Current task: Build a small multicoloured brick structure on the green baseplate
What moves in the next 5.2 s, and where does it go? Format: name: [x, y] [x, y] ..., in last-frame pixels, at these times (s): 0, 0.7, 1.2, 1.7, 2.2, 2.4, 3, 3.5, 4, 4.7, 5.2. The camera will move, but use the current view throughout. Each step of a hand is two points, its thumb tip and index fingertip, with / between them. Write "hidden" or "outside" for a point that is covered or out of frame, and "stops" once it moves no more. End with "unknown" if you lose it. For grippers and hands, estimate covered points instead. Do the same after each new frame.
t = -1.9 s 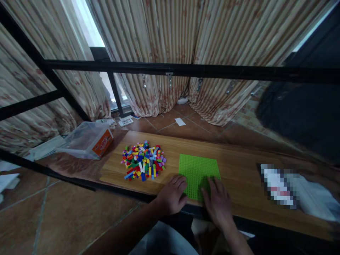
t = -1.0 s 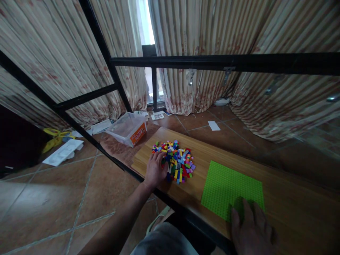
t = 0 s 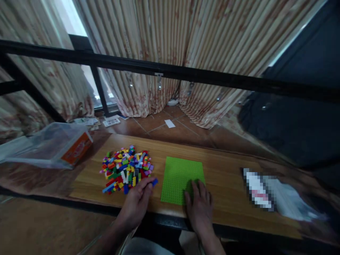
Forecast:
long blue brick: [155, 182] [181, 186] [181, 188] [181, 187] [188, 186] [191, 181] [183, 177] [184, 178] [184, 177] [185, 177] [187, 175]
short blue brick: [126, 189] [126, 189] [126, 189] [126, 189] [126, 189] [126, 189] [126, 189] [126, 189] [128, 188] [176, 178] [175, 172]
left hand: [152, 184]/[156, 179] [178, 181]/[177, 190] [179, 183]/[176, 192] [178, 184]/[178, 189] [177, 197]/[182, 188] [177, 198]/[183, 191] [150, 192]/[154, 184] [127, 197]/[128, 189] [129, 191]/[128, 184] [175, 182]/[179, 174] [175, 178]/[179, 166]
right hand: [189, 192]/[194, 183] [184, 196]/[185, 181] [181, 191]/[176, 185] [180, 191]/[176, 185] [190, 191]/[188, 186] [193, 185]/[191, 180] [185, 180]/[186, 175] [185, 181]/[186, 176] [185, 180]/[186, 175] [186, 180]/[185, 176] [189, 178]/[187, 175]

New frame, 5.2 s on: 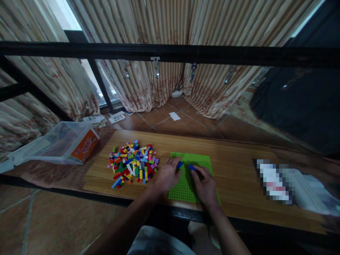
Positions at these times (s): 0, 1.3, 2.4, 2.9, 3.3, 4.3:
long blue brick: [192, 168] [193, 167] [193, 167] [218, 169] [219, 175] [219, 175]
left hand: [179, 171]/[183, 159] [181, 166]/[185, 166] [176, 174]/[185, 163] [176, 177]/[178, 161] [177, 179]/[178, 161] [175, 179]/[177, 168]
right hand: [193, 171]/[192, 167] [196, 171]/[195, 167] [195, 171]/[194, 167] [219, 172]/[220, 169] [198, 154]/[197, 150] [172, 148]/[177, 139]

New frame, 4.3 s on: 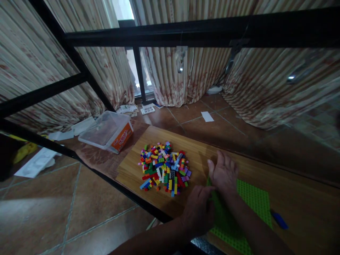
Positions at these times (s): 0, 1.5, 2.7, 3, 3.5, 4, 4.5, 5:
left hand: [211, 204]/[217, 192] [152, 180]/[147, 167] [166, 190]/[159, 168] [153, 198]/[153, 174] [152, 194]/[145, 175] [156, 191]/[150, 173] [139, 168]/[137, 159] [142, 161]/[143, 160]
right hand: [210, 160]/[218, 150] [172, 203]/[174, 191] [175, 190]/[173, 178] [177, 189]/[175, 181] [159, 183]/[158, 174] [165, 178]/[163, 175] [175, 190]/[173, 186] [182, 198]/[179, 193]

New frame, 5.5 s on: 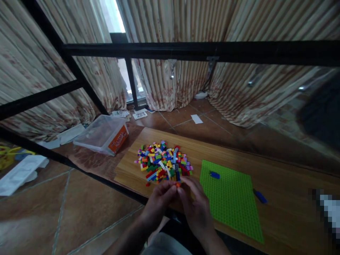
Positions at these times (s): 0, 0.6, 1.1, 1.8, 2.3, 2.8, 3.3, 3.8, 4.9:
small orange brick: [177, 185] [229, 182] [222, 176] stops
left hand: [178, 186]/[180, 187] [218, 184]/[222, 190] [211, 185]/[218, 173] [212, 190]/[220, 176] [216, 189]/[220, 177] [217, 187]/[221, 176] [201, 205]/[209, 195] [202, 207]/[208, 199] [203, 214]/[205, 209]
right hand: [181, 189]/[179, 180] [229, 186]/[226, 180] [223, 178]/[221, 174] [227, 180]/[223, 174] [227, 179]/[221, 176] [226, 179]/[221, 176] [235, 172]/[230, 168] [210, 154]/[209, 151] [173, 177]/[172, 168]

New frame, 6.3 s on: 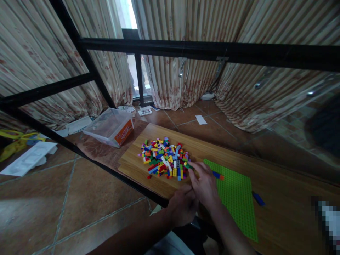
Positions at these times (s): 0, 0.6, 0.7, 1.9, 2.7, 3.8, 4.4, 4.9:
dark green brick: [188, 166] [195, 190] [201, 189] [227, 177] hidden [235, 176] stops
left hand: [197, 198]/[201, 197] [194, 185]/[190, 198] [192, 185]/[190, 196] [212, 184]/[213, 174] [223, 190]/[226, 177] [224, 178]/[225, 175] [221, 172]/[222, 173] [220, 172]/[223, 175]
right hand: [192, 169]/[186, 162] [199, 200]/[194, 189] [206, 198]/[202, 188] [231, 180]/[227, 178] [231, 174]/[226, 174] [233, 174]/[227, 175] [233, 181]/[228, 175] [231, 179]/[227, 175]

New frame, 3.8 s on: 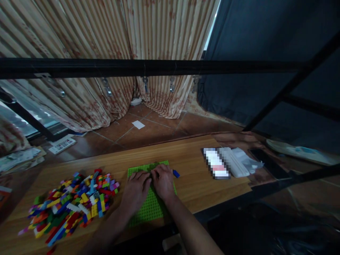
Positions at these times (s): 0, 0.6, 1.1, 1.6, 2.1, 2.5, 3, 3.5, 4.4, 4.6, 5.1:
long blue brick: [176, 174] [176, 174] [176, 174] [176, 174] [177, 174] [177, 174] [170, 177] [151, 189] [145, 188] [145, 188] [175, 182]
dark green brick: [151, 174] [152, 174] [151, 174] [150, 175] [147, 183] stops
left hand: [149, 180]/[151, 176] [148, 175]/[150, 175] [147, 176]/[150, 177] [147, 176]/[150, 177] [149, 180]/[151, 178] [156, 189]/[152, 175] [140, 195]/[135, 177] [135, 203]/[130, 185] [140, 200]/[137, 179] [138, 200]/[138, 180] [139, 204]/[138, 185]
right hand: [155, 171]/[152, 175] [157, 177]/[152, 175] [156, 176]/[152, 175] [156, 176]/[152, 175] [182, 176]/[179, 173] [176, 176]/[176, 171] [169, 181]/[169, 175] [148, 196]/[152, 189] [143, 194]/[146, 187] [142, 193]/[145, 186] [172, 187]/[176, 181]

